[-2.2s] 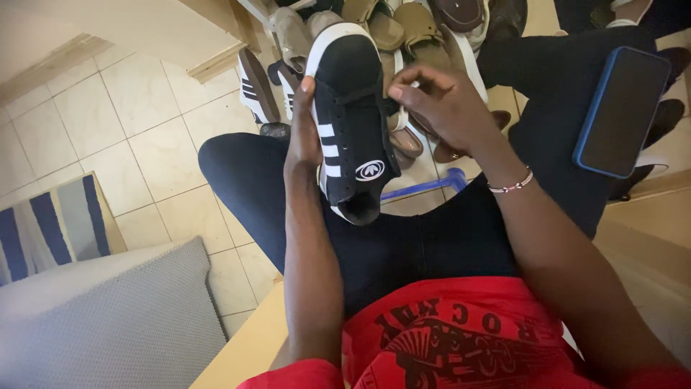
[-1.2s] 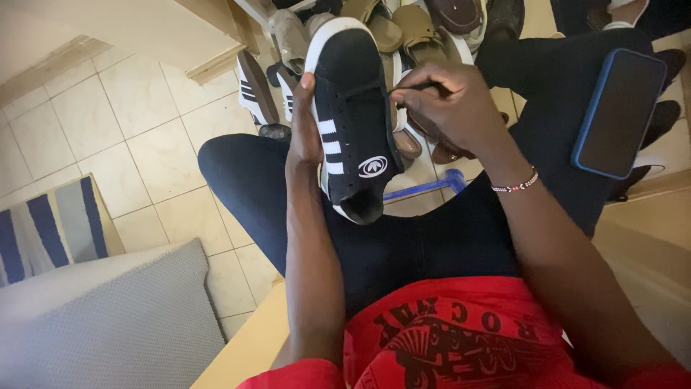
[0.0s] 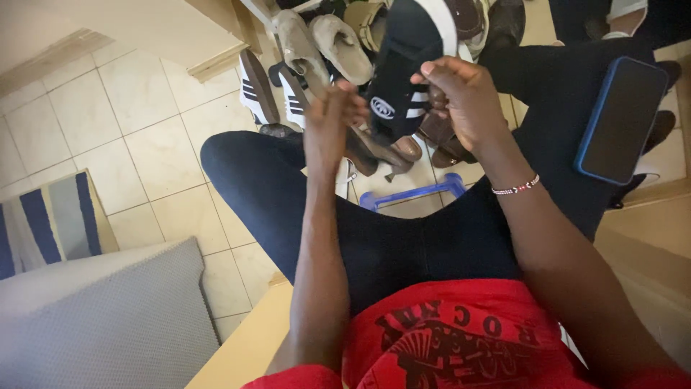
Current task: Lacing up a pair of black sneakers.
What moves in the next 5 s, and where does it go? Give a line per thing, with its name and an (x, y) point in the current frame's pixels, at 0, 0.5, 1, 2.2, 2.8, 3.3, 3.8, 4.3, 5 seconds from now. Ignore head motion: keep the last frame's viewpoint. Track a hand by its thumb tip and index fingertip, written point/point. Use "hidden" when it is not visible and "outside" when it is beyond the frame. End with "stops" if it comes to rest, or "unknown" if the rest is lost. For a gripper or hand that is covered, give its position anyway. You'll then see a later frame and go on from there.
black sneaker with white stripes: (408, 65) (396, 76) (394, 72) (374, 68) (387, 67) (386, 67) (388, 80) (400, 77) (384, 78)
black shoelace: (430, 86) (412, 106) (410, 106) (418, 95) (409, 111) (403, 117) (398, 116) (406, 113) (408, 116)
left hand: (343, 87)/(354, 88) (369, 106)/(391, 95) (362, 137)/(379, 126) (365, 98)/(364, 78) (368, 85)/(354, 95) (366, 83)/(347, 104) (381, 99)/(377, 90) (391, 106)/(392, 90) (384, 96)/(387, 84)
right hand: (425, 68)/(419, 84) (413, 89)/(405, 95) (416, 89)/(409, 94) (428, 95)/(417, 103) (416, 103)/(409, 109) (408, 104)/(402, 111) (404, 109)/(399, 117) (411, 97)/(406, 109) (406, 91)/(407, 106)

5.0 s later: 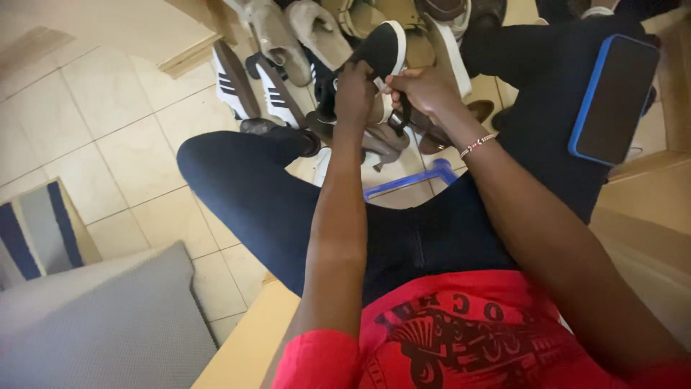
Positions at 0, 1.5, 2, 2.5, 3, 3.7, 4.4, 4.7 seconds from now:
black shoelace: (393, 103) (448, 85) (446, 86) (445, 81) (433, 86) hidden hidden (460, 111)
left hand: (368, 83)/(370, 71) (417, 73)/(409, 90) (416, 95)/(432, 79) (411, 86)/(415, 72) (439, 104)/(428, 105) (398, 115)/(396, 114) (416, 134)/(416, 130) (429, 140)/(433, 109)
right hand: (390, 77)/(391, 92) (501, 79)/(476, 103) (475, 106)/(454, 124) (465, 98)/(470, 85) (445, 102)/(417, 104) (460, 70)/(430, 69) (482, 82)/(449, 85) (483, 89)/(454, 97)

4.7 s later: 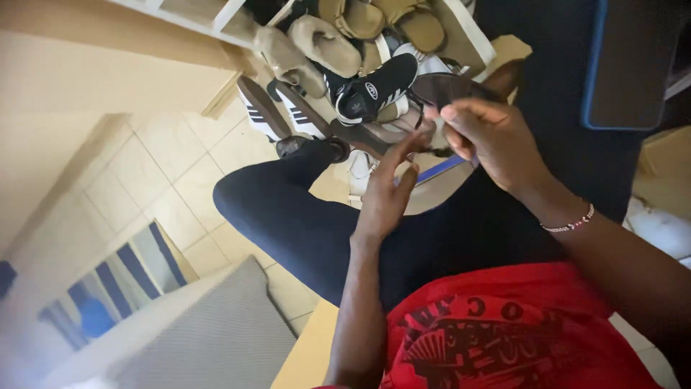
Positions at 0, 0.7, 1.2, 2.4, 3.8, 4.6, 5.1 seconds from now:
black sneaker with white stripes: (376, 89) (376, 89) (376, 89) (355, 87) (359, 99) (354, 116) (349, 116)
black shoelace: (435, 138) (403, 154) (397, 151) (383, 76) (379, 84) (370, 99) (368, 91)
left hand: (417, 167)/(415, 135) (390, 156)/(400, 140) (394, 151)/(395, 140) (379, 92)/(379, 88) (383, 94)/(381, 88) (388, 114)/(386, 108) (370, 109)/(376, 114)
right hand: (450, 116)/(429, 123) (417, 145)/(412, 165) (406, 161)/(395, 139) (381, 53)/(386, 55) (380, 72)/(385, 69) (374, 81)/(376, 83) (374, 90)/(375, 92)

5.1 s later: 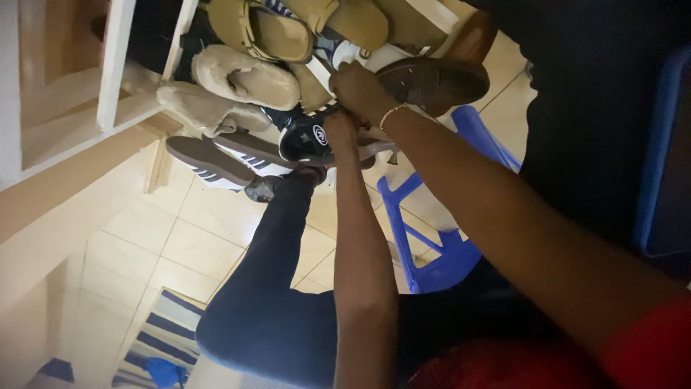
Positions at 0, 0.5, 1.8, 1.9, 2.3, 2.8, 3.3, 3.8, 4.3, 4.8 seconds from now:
black sneaker with white stripes: (318, 128) (310, 109) (254, 270) (258, 267) (279, 247) (278, 240) (290, 300) (305, 298) (285, 300) (278, 245)
black shoelace: (329, 86) (319, 76) (301, 275) (313, 279) (320, 233) (323, 230) (328, 190) (325, 87) (357, 324) (356, 299)
left hand: (340, 102)/(349, 105) (307, 116)/(316, 110) (262, 302)/(257, 287) (274, 302)/(270, 288) (289, 262)/(291, 245) (294, 260)/(297, 235) (311, 226)/(314, 209) (338, 157)/(337, 154) (264, 314)/(254, 266) (230, 320)/(213, 258)
right hand: (337, 90)/(339, 90) (323, 50)/(333, 31) (323, 330)/(305, 284) (323, 321)/(309, 257) (336, 348)/(327, 279) (341, 335)/(336, 264) (352, 328)/(351, 286) (439, 327)/(493, 250) (390, 321)/(398, 259) (385, 297)/(374, 194)

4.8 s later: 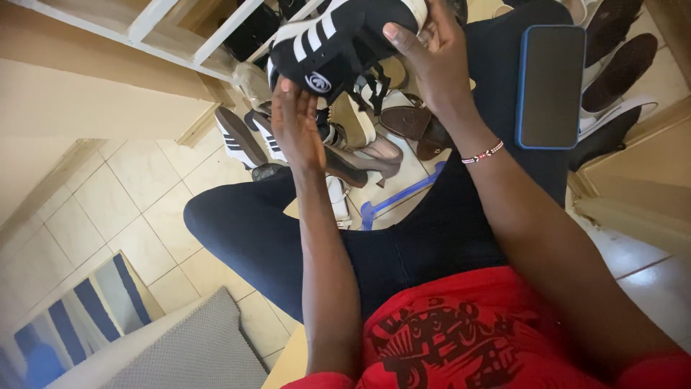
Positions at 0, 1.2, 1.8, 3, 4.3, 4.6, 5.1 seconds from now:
black sneaker with white stripes: (341, 45) (303, 98) (259, 103) (262, 101) (275, 105) stops
black shoelace: (367, 82) (327, 116) (355, 172) (324, 142) (309, 128) (311, 129) (316, 134)
left hand: (285, 88)/(288, 69) (279, 133)/(290, 108) (227, 136)/(231, 104) (233, 135)/(233, 108) (245, 130)/(253, 107) (244, 132)/(251, 110) (241, 133)/(245, 110)
right hand: (394, 36)/outside (322, 119)/(330, 112) (352, 171)/(357, 160) (330, 161)/(341, 145) (310, 136)/(318, 132) (315, 138)/(322, 135) (330, 150)/(339, 144)

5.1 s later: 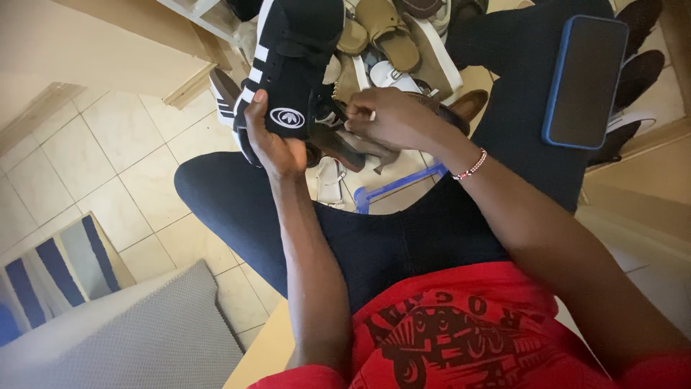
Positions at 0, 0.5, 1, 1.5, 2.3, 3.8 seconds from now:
black sneaker with white stripes: (294, 69) (309, 73) (306, 74) (308, 72) (300, 71) (271, 60)
black shoelace: (337, 108) (339, 118) (335, 113) (335, 109) (326, 97) (320, 127)
left hand: (260, 97)/(265, 73) (285, 94)/(287, 75) (271, 96)/(282, 72) (276, 97)/(283, 71) (261, 97)/(268, 77) (285, 89)/(270, 76)
right hand: (350, 127)/(359, 123) (341, 101)/(340, 109) (339, 102)/(336, 115) (337, 107)/(337, 115) (339, 109)/(335, 121) (345, 154)/(339, 166)

